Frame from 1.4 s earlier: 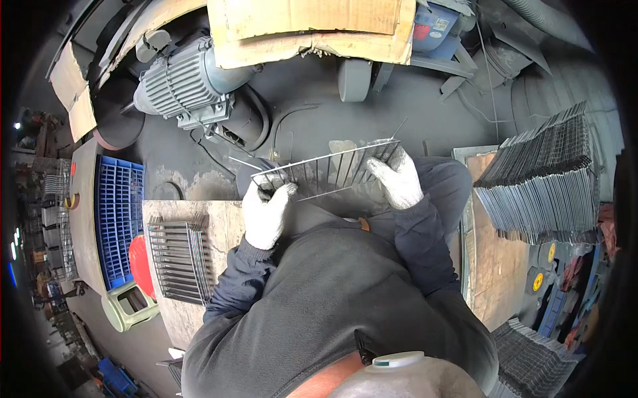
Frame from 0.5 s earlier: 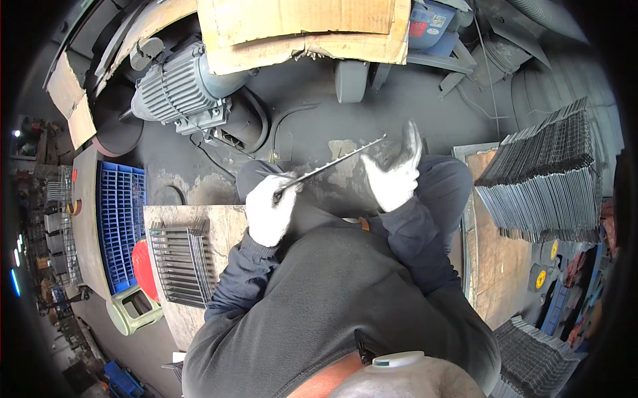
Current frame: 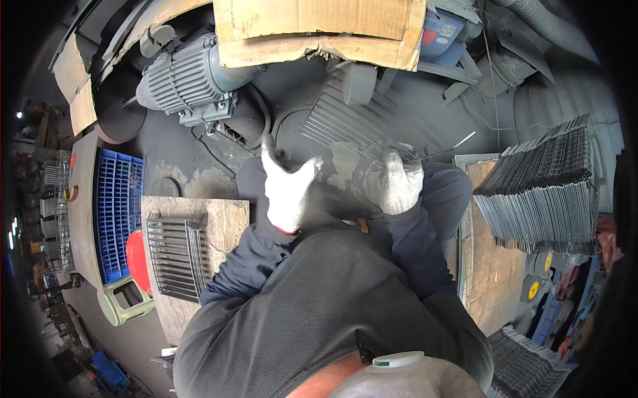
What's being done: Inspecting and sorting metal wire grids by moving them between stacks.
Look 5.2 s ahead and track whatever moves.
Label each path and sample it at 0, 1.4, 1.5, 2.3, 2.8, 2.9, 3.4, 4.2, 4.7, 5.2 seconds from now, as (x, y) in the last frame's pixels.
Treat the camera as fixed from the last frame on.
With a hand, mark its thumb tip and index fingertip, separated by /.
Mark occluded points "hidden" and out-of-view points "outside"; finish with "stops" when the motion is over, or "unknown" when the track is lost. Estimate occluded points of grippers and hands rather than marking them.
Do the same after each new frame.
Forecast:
metal wire grid: (367, 129) (373, 141) (352, 140) (383, 146) (385, 145) (382, 145) (397, 145) (319, 177) (312, 174) (350, 132)
left hand: (318, 161)/(269, 138) (341, 131)/(337, 131) (322, 129)/(320, 133) (353, 133)/(352, 133) (356, 130)/(358, 130) (349, 130)/(351, 129) (367, 129)/(372, 130) (281, 171)/(282, 170) (272, 183)/(268, 179) (318, 142)/(309, 141)
right hand: (385, 152)/(381, 144) (401, 131)/(403, 127) (383, 130)/(386, 125) (428, 136)/(424, 130) (437, 137)/(429, 135) (435, 137)/(428, 128) (448, 136)/(441, 129) (364, 156)/(356, 147) (359, 168)/(357, 154) (385, 125)/(387, 119)

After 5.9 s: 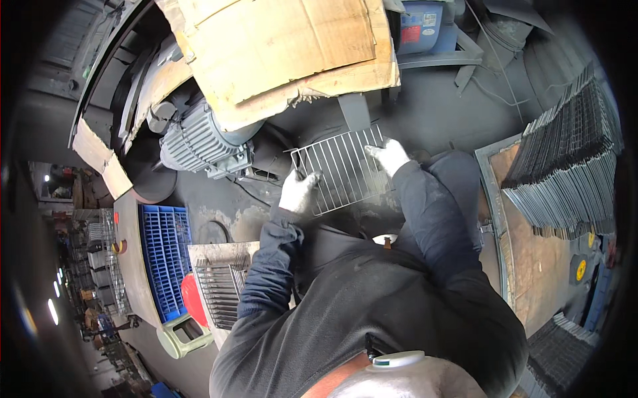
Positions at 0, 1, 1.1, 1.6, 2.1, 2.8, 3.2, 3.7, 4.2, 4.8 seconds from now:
metal wire grid: (341, 169) (315, 200) (323, 199) (363, 174) (337, 182) (336, 186) (340, 188) (342, 190) (344, 189) (348, 191)
left hand: (316, 172)/(315, 170) (285, 215)/(285, 210) (298, 214)/(295, 209) (330, 200)/(326, 195) (305, 211)/(304, 208) (310, 215)/(308, 212) (312, 216)/(307, 213) (315, 218)/(310, 215) (317, 217)/(312, 215) (320, 214)/(317, 215)
right hand: (366, 146)/(371, 146) (353, 182)/(345, 170) (365, 182)/(360, 174) (415, 157)/(412, 148) (387, 180)/(377, 171) (384, 183)/(376, 174) stops

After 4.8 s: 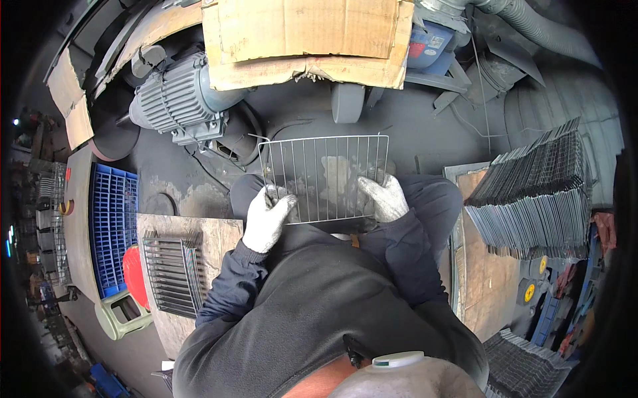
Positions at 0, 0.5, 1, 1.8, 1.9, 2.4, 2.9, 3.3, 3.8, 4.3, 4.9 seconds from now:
metal wire grid: (324, 179) (320, 173) (332, 164) (323, 172) (332, 179) (338, 189) (335, 168) (343, 186) (350, 167) (339, 154) (299, 176)
left hand: (290, 197)/(287, 197) (287, 185)/(283, 187) (272, 180)/(247, 164) (292, 190)/(296, 174) (298, 191)/(302, 176) (314, 200)/(319, 179) (295, 197)/(300, 188) (291, 210)/(308, 190) (316, 164)/(324, 159) (305, 153)/(314, 151) (263, 190)/(266, 176)
right hand: (360, 180)/(354, 168) (359, 177)/(357, 165) (372, 167)/(367, 162) (362, 171)/(403, 149) (345, 183)/(382, 154) (356, 187)/(360, 177) (377, 177)/(373, 169) (385, 175)/(382, 163) (393, 164)/(387, 160) (381, 154)/(380, 152) (339, 168)/(337, 158)

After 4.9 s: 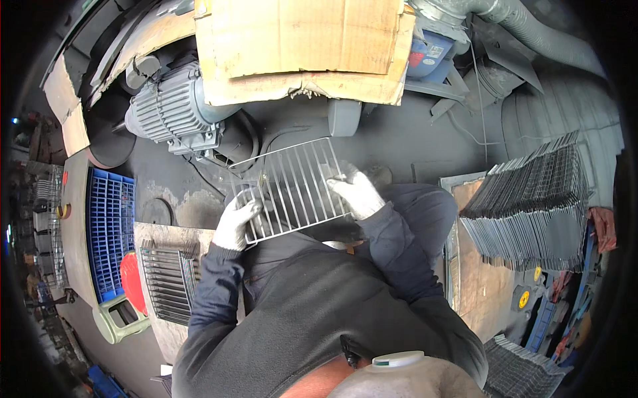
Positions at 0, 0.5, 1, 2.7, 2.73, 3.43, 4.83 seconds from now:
metal wire grid: (291, 190) (309, 212) (304, 218) (582, 188) (581, 186) (582, 183) hidden
left hand: (255, 205)/(259, 191) (274, 229)/(275, 219) (271, 241)/(272, 229) (307, 200)/(308, 195) (307, 200)/(308, 196) (307, 200)/(307, 198) (571, 198)/(571, 157)
right hand: (330, 181)/(328, 170) (344, 207)/(344, 186) (334, 206)/(331, 192) (590, 223)/(593, 203) (589, 222)/(592, 203) (576, 220)/(583, 199) (575, 243)/(578, 240)

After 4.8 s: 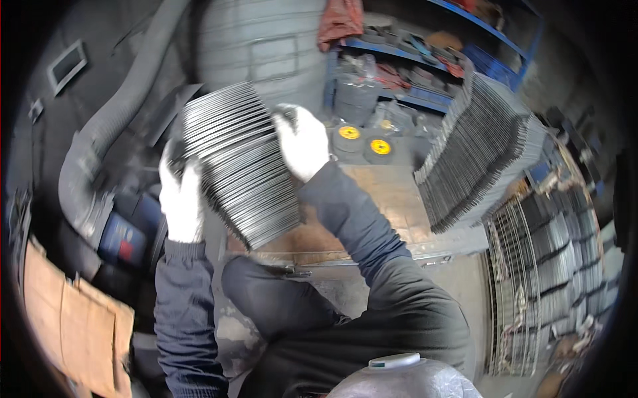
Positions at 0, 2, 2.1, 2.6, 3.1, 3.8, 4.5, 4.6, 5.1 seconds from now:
metal wire grid: hidden hidden hidden outside outside (208, 387) (204, 325) (205, 339) (207, 342)
left hand: (195, 159)/(172, 143) (182, 236)/(170, 206) (193, 287)/(166, 261) outside outside outside (184, 352)/(186, 352) (184, 361)/(187, 362) (187, 364)/(190, 363)
right hand: (278, 119)/(281, 108) (331, 139)/(322, 120) (313, 165)/(311, 134) (215, 306)/(203, 275) (206, 341)/(184, 319) (186, 365)/(182, 362) (183, 307)/(178, 301) (183, 316)/(178, 310) (181, 321)/(177, 317)

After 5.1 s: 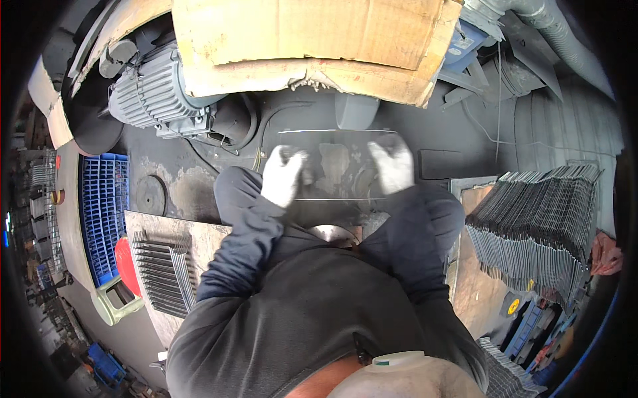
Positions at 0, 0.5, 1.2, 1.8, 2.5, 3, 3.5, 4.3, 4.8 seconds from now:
metal wire grid: (337, 165) (340, 165) (333, 169) (358, 174) (278, 213) (333, 163) (370, 170) (317, 172) (319, 172)
left hand: (306, 153)/(305, 153) (309, 155)/(309, 156) (303, 155)/(301, 157) (322, 151)/(324, 153) (251, 207)/(236, 195) (282, 193)/(279, 179) (344, 156)/(339, 150) (294, 155)/(290, 158) (296, 153)/(295, 153)
right hand: (376, 144)/(380, 137) (375, 145)/(380, 133) (367, 147)/(370, 136) (393, 174)/(391, 169) (297, 193)/(308, 158) (380, 202)/(385, 174) (405, 167)/(410, 160) (357, 160)/(359, 152) (359, 159)/(361, 149)

